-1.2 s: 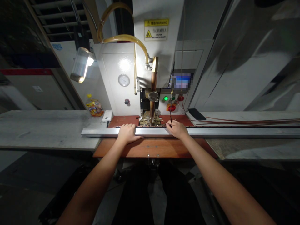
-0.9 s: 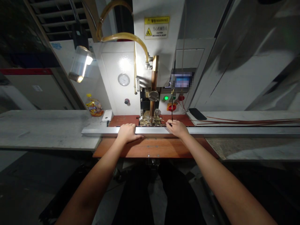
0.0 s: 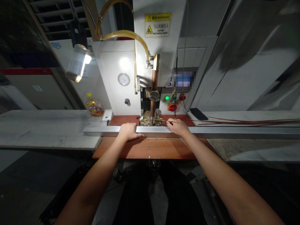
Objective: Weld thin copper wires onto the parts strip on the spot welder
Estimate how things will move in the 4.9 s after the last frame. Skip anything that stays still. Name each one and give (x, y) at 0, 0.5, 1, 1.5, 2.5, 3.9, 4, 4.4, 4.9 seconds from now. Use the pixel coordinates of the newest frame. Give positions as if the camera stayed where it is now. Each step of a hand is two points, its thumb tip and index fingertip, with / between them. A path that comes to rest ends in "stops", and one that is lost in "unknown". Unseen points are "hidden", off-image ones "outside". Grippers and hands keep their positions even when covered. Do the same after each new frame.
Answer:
thin black tool on a hanging cord: (172, 120) (170, 120) (167, 121) stops
left hand: (144, 136)/(135, 129) (144, 136)/(135, 129) (144, 136)/(135, 130) (143, 137)/(138, 126) (134, 135)/(129, 129) stops
right hand: (168, 122)/(167, 125) (164, 120)/(163, 123) (161, 122)/(160, 124) stops

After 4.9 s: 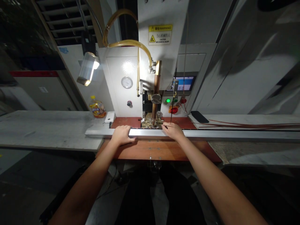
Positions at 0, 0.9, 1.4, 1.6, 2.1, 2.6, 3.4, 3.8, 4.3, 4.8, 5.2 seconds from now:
left hand: (135, 138)/(131, 131) (135, 140)/(131, 131) (134, 139)/(131, 131) (134, 140)/(131, 131) (135, 140)/(131, 131) (136, 140)/(132, 131) (138, 140)/(134, 131) (139, 140)/(135, 131) stops
right hand: (162, 126)/(162, 128) (163, 127)/(163, 130) (164, 127)/(164, 130) (164, 127)/(164, 130) (164, 127)/(164, 130) (165, 127)/(166, 130) (167, 127)/(168, 131) (168, 127)/(169, 131) (169, 127)/(170, 131) stops

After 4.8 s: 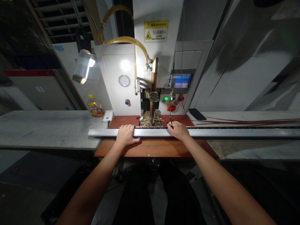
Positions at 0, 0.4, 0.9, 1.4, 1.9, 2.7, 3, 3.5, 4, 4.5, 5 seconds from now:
thin black tool on a hanging cord: (172, 122) (172, 122) (172, 123) (172, 122) (172, 121) (172, 121) (173, 121) (172, 121) (169, 120) (165, 120) (164, 122)
right hand: (168, 125)/(169, 128) (168, 125)/(169, 128) (169, 125)/(170, 128) (168, 124)/(169, 127) (168, 124)/(168, 126) (168, 123)/(167, 126) (168, 123)/(167, 125) (168, 122)/(167, 124) (165, 120)/(164, 123) (160, 121)/(159, 124) (159, 122)/(159, 124)

